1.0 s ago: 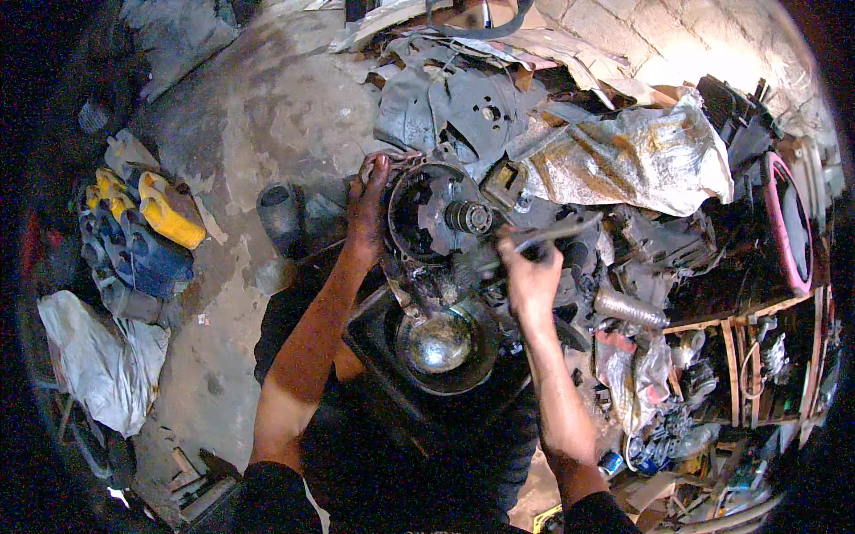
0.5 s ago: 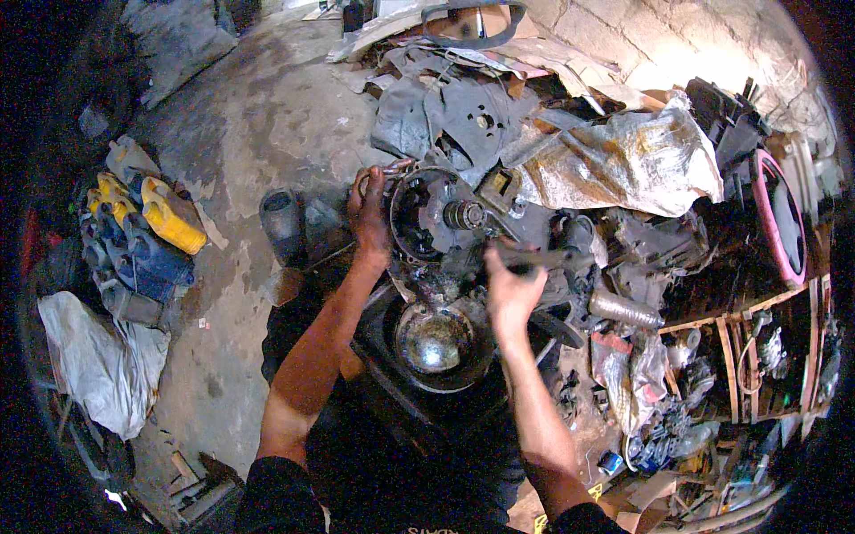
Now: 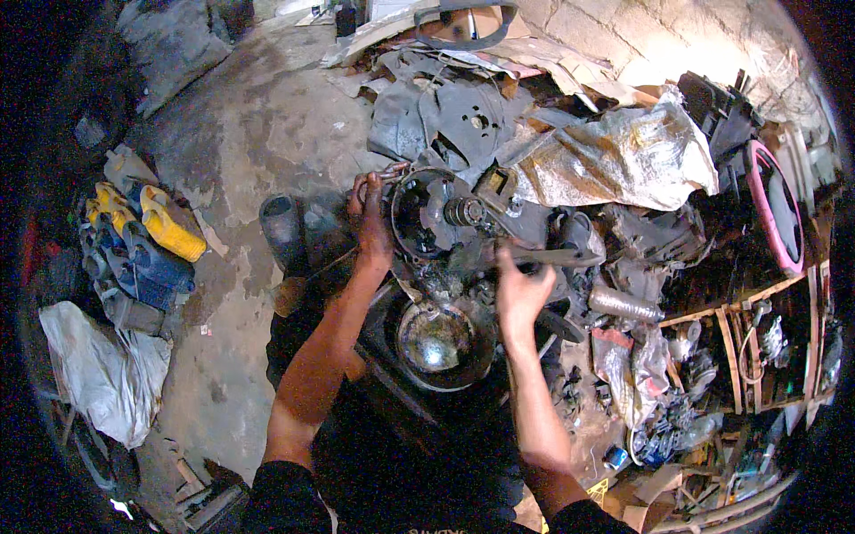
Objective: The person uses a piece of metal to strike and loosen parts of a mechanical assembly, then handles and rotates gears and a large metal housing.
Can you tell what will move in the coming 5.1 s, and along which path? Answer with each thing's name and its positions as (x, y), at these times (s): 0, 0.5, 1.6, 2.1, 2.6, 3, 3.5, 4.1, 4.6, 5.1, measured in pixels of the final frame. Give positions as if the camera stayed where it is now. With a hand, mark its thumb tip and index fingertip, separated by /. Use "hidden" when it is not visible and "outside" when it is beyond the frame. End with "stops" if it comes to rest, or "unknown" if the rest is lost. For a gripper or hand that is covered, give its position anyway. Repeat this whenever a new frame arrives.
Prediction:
dark long-handled brush: (518, 256) (526, 261) (464, 309) (499, 285) (509, 271) (487, 291) (520, 267) (472, 316) (488, 294) (543, 233)
left hand: (373, 171)/(394, 171) (371, 173)/(392, 177) (370, 175)/(385, 174) (371, 178)/(389, 180) (383, 189)/(382, 185) (382, 166)/(397, 174) (379, 187)/(384, 192) (383, 187)/(385, 195) (373, 187)/(381, 196) (375, 187)/(381, 197)
right hand: (500, 247)/(513, 242) (503, 257)/(513, 248) (445, 296)/(454, 286) (486, 290)/(488, 264) (505, 280)/(490, 258) (500, 290)/(479, 267) (505, 239)/(512, 228) (465, 276)/(456, 280) (500, 263)/(461, 262) (563, 225)/(547, 218)

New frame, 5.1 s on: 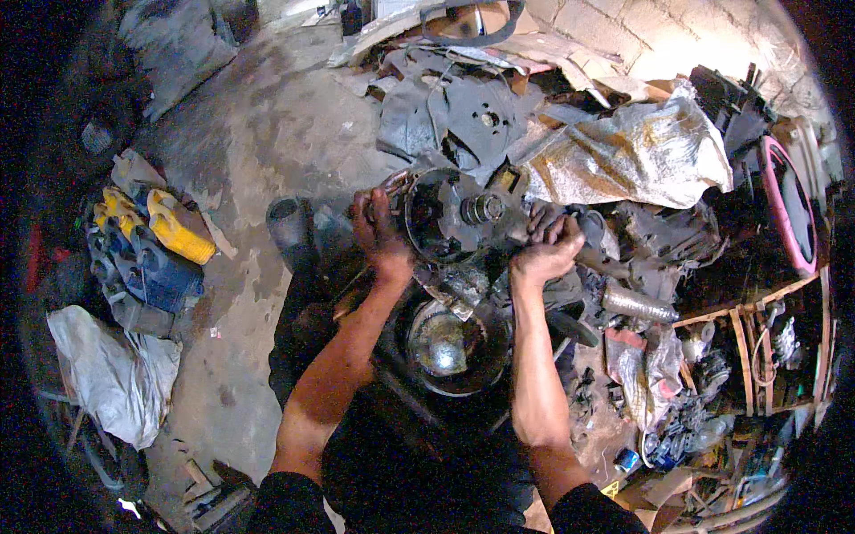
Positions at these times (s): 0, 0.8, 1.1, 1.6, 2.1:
dark long-handled brush: (554, 234) (512, 277) (545, 239) (490, 289) (508, 296)
right hand: (575, 225)/(558, 218) (502, 248)/(501, 240) (557, 224)/(540, 217) (500, 278)/(493, 272) (507, 282)/(501, 273)

